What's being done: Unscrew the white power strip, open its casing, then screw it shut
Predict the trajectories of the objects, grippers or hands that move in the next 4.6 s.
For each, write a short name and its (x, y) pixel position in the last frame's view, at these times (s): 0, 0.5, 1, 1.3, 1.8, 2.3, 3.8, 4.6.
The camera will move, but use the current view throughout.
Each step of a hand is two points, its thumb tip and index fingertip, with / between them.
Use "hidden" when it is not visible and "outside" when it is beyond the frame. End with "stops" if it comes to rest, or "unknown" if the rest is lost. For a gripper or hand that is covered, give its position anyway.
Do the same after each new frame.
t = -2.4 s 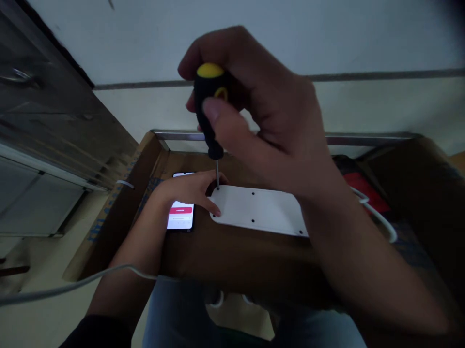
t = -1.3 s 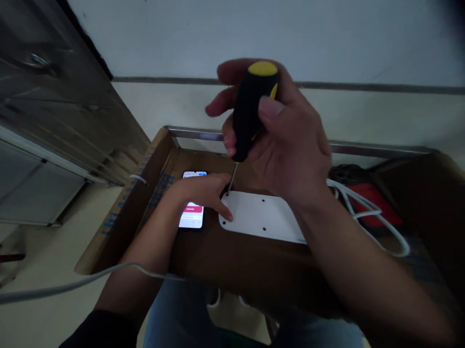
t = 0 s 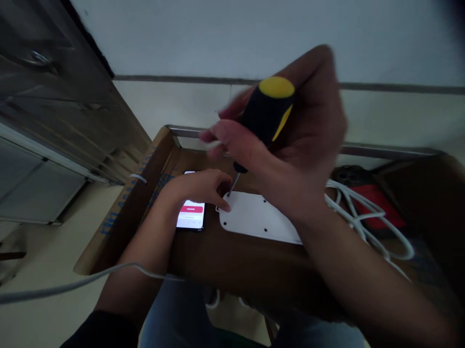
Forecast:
black and yellow screwdriver: (256, 133) (243, 125) (248, 127) (247, 146) (234, 146) (242, 136) (433, 155) (462, 164)
right hand: (218, 141)/(267, 121) (220, 141)/(214, 127) (240, 81)/(227, 101) (261, 106)/(221, 122) (248, 114)/(212, 114) (249, 82)/(232, 103) outside/(418, 137) outside/(407, 154)

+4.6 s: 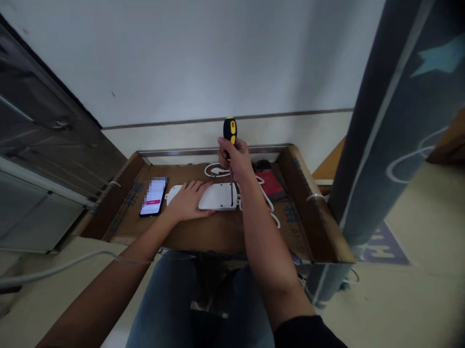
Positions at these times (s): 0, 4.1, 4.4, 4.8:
black and yellow screwdriver: (231, 151) (215, 147) (215, 149) (218, 151)
right hand: (217, 135)/(227, 150) (203, 151)/(216, 135) (204, 154)/(212, 142) (203, 158)/(217, 150)

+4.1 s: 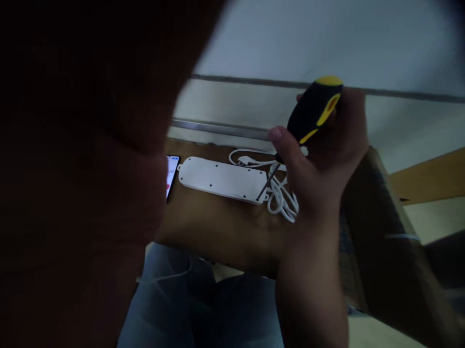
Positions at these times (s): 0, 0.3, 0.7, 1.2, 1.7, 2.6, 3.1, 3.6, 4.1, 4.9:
black and yellow screwdriver: (298, 130) (302, 136) (314, 141) (294, 147) (290, 147) (311, 146) (327, 141) (308, 141) (312, 138) (295, 146)
right hand: (270, 135)/(302, 106) (277, 141)/(292, 120) (272, 150)/(300, 139) (343, 135)/(299, 122) (330, 133)/(299, 130) (308, 121)/(335, 125) (323, 149)/(348, 102) (328, 152)/(307, 114) (304, 162)/(309, 106) (326, 145)/(285, 136)

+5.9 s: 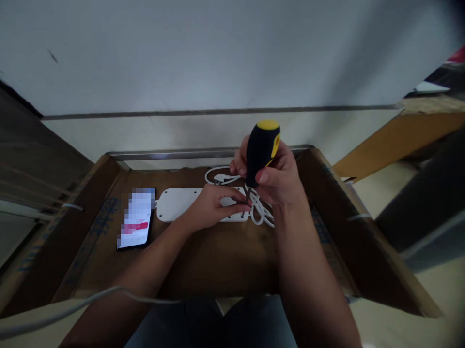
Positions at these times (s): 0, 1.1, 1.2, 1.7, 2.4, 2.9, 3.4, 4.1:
black and yellow screwdriver: (257, 163) (256, 162) (260, 158) (271, 156) (271, 163) (258, 171) (261, 164) (262, 163)
right hand: (255, 178)/(250, 153) (257, 167)/(242, 140) (260, 164)/(245, 138) (274, 156)/(261, 136) (275, 174)/(248, 153) (257, 187)/(248, 158) (262, 183)/(244, 140) (249, 173)/(243, 142)

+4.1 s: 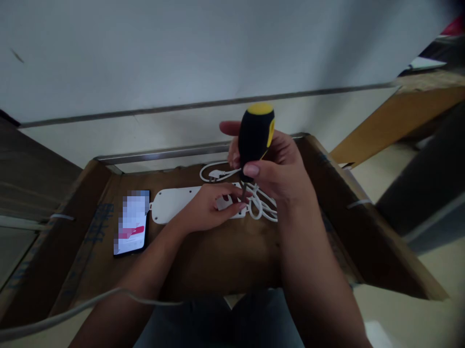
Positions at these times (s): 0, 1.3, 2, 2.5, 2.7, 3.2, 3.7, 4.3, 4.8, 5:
black and yellow screwdriver: (251, 155) (256, 147) (261, 148) (265, 147) (265, 147) (274, 141) (297, 130) (322, 119) (286, 126) (271, 128)
left hand: (249, 208)/(250, 202) (248, 204)/(244, 204) (246, 227)/(247, 189) (244, 222)/(246, 192) (245, 222)/(246, 193) (243, 222)/(244, 196) (244, 219)/(240, 210) (232, 233)/(229, 233) (233, 252)/(230, 257) (234, 255)/(232, 257)
right hand: (238, 168)/(230, 133) (233, 157)/(230, 144) (235, 139)/(246, 154) (237, 136)/(250, 154) (236, 136)/(247, 152) (251, 127)/(256, 146) (287, 106)/(281, 136) (319, 90)/(303, 115) (272, 108)/(273, 124) (252, 117)/(259, 129)

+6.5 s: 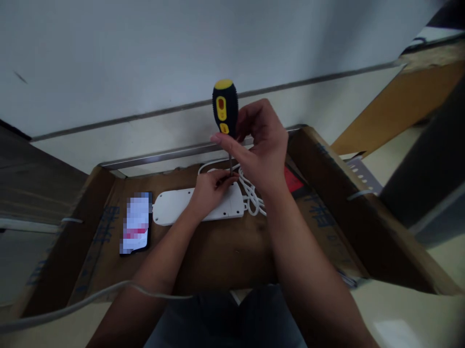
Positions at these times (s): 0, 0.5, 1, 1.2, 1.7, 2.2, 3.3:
black and yellow screwdriver: (227, 129) (232, 126) (227, 128) (232, 125) (226, 125) (226, 125) (233, 118)
left hand: (236, 178)/(239, 178) (235, 177)/(240, 176) (237, 176)/(234, 174) (234, 176)/(237, 172) (233, 174)/(235, 171) (230, 175)/(234, 171) (229, 189)/(236, 179)
right hand: (212, 135)/(236, 125) (227, 133)/(234, 132) (213, 142)/(236, 121) (218, 138)/(233, 125) (218, 143)/(219, 113) (221, 141)/(223, 123) (224, 134)/(226, 112)

